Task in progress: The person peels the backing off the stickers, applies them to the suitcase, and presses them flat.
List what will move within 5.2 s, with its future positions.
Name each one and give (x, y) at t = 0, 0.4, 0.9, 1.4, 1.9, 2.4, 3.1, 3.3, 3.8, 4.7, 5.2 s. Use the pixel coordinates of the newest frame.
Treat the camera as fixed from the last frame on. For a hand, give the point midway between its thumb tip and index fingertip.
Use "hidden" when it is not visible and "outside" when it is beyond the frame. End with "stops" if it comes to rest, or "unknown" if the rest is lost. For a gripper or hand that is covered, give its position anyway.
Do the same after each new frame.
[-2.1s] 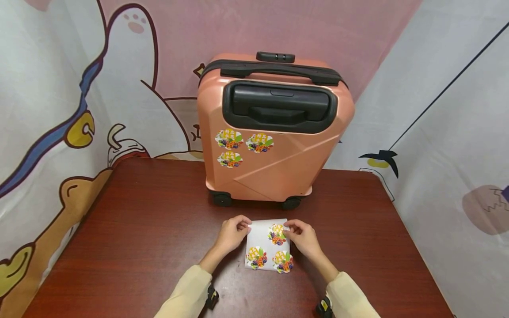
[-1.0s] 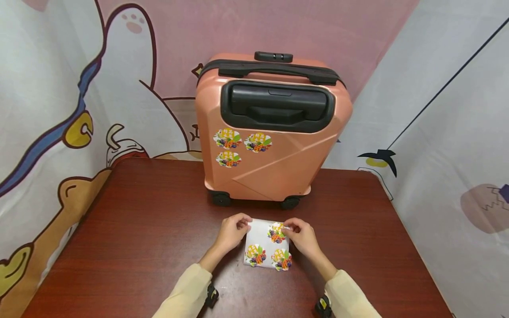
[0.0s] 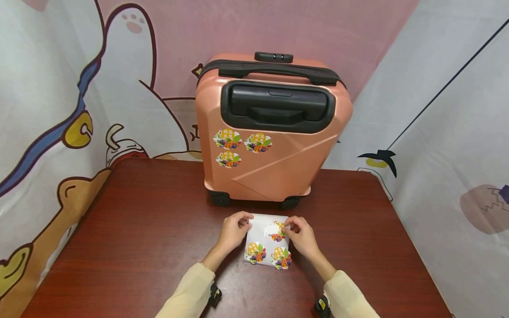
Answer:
colorful fruit sticker: (277, 231) (277, 231) (276, 232) (276, 234) (275, 234) (275, 234) (280, 228) (281, 227) (275, 225) (266, 219) (263, 202)
left hand: (257, 222) (257, 222) (257, 221) (257, 221) (256, 221) (255, 222) (255, 223) (254, 221) (266, 220) (262, 218) (259, 202)
right hand: (289, 229) (289, 229) (290, 230) (290, 231) (290, 233) (290, 233) (295, 227) (295, 225) (288, 223) (280, 221) (278, 203)

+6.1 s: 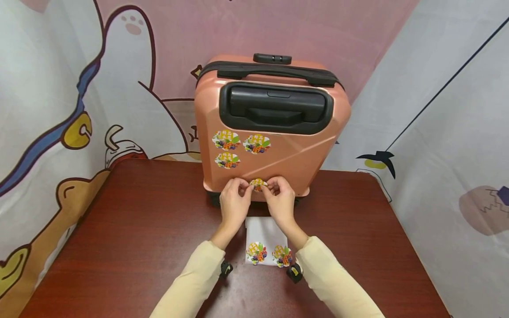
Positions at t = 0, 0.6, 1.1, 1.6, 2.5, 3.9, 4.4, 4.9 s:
right hand: (271, 186) (267, 182) (265, 181) (267, 181) (276, 182) (261, 182) (262, 188) (262, 188)

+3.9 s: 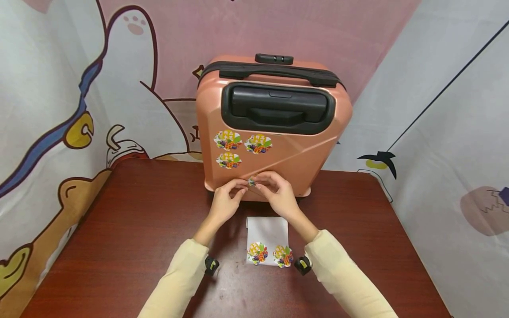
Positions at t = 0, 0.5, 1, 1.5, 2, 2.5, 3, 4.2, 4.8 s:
left hand: (252, 187) (252, 187) (252, 187) (253, 188) (253, 187) (252, 187) (253, 187) (251, 195) (251, 214)
right hand: (262, 182) (263, 188) (263, 188) (265, 184) (267, 189) (268, 185) (273, 184) (284, 190) (291, 210)

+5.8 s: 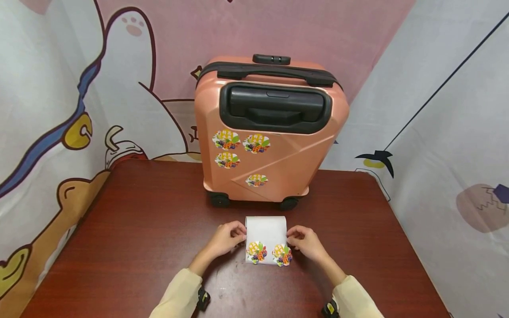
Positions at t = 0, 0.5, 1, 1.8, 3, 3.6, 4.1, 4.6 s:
right hand: (293, 239) (291, 241) (292, 237) (270, 238) (268, 244) (269, 247) (271, 248) (275, 241)

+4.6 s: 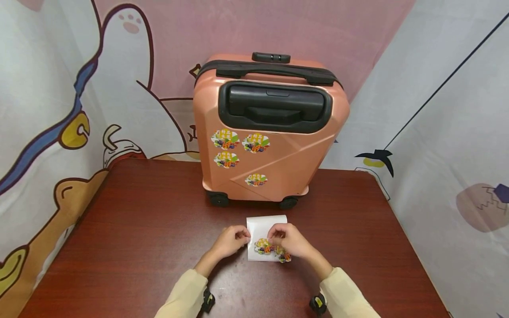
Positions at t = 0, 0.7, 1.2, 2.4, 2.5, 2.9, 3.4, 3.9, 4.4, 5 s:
colorful fruit sticker: (264, 246) (270, 219) (270, 211) (279, 176) (280, 175) (281, 171) stops
left hand: (254, 240) (262, 219) (267, 210) (278, 175) (279, 174) (281, 171) (280, 169) (280, 168) (278, 169) (272, 170)
right hand: (275, 241) (282, 217) (283, 209) (291, 176) (292, 175) (294, 171) (293, 169) (293, 168) (293, 168) (298, 169)

